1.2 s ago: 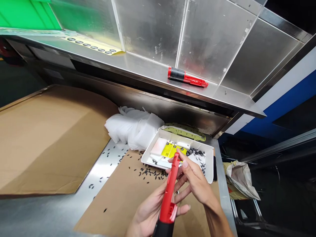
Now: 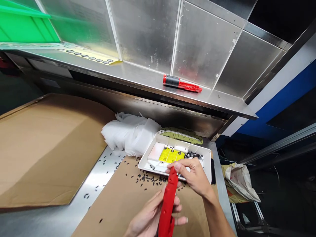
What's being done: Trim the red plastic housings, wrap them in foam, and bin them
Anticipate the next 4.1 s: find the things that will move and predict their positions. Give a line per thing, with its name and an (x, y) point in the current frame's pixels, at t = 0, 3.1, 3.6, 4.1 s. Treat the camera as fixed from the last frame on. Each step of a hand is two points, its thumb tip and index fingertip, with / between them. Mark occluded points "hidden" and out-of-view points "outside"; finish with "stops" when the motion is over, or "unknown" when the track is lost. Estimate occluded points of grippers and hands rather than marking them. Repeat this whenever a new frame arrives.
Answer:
red and black plastic housing: (168, 205) hidden hidden (173, 165)
white foam sleeve: hidden (144, 134) (161, 141) (157, 147)
left hand: (169, 192)/(174, 188) (149, 136)/(148, 139) (160, 142)/(161, 142) (160, 157)/(162, 154)

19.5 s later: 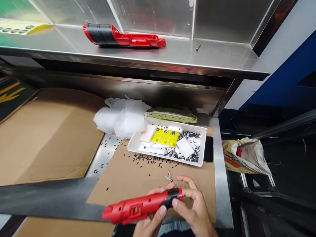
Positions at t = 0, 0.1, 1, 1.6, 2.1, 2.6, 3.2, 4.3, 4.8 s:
red and black plastic housing: (143, 206) (144, 203) (145, 189) (147, 193) (119, 191) (104, 179) (139, 186) (161, 220) (156, 229)
metal nail clippers: (169, 177) (169, 177) (169, 177) (169, 177) (169, 177) (169, 177) (183, 196) outside outside
left hand: (166, 203)/(161, 191) (168, 200)/(163, 190) (167, 183)/(163, 179) (158, 193)/(158, 178) (144, 186)/(148, 171) (115, 174)/(127, 163) (139, 182)/(145, 169) (146, 224)/(168, 189) (153, 225)/(165, 222)
right hand: (172, 200)/(169, 200) (173, 197)/(170, 197) (173, 182)/(172, 184) (168, 210)/(167, 188) (182, 180)/(179, 177) (166, 180)/(170, 181) (184, 200)/(178, 195) outside outside

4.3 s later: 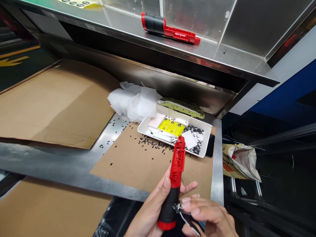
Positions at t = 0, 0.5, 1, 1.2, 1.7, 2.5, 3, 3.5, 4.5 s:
metal nail clippers: (186, 216) (184, 218) (200, 210) (189, 217) (187, 216) (190, 213) (190, 213) (196, 211) (206, 209)
left hand: (169, 176)/(177, 165) (175, 176)/(180, 181) (172, 177)/(181, 185) (173, 176)/(183, 170) (175, 175)/(185, 175) (173, 171)/(184, 183) (175, 172)/(186, 177) (176, 175)/(186, 182) (177, 171)/(186, 182)
right hand: (188, 232)/(191, 219) (185, 226)/(186, 220) (204, 218)/(207, 207) (192, 228)/(194, 217) (191, 222)/(192, 215) (192, 219)/(195, 211) (190, 217)/(193, 212) unknown

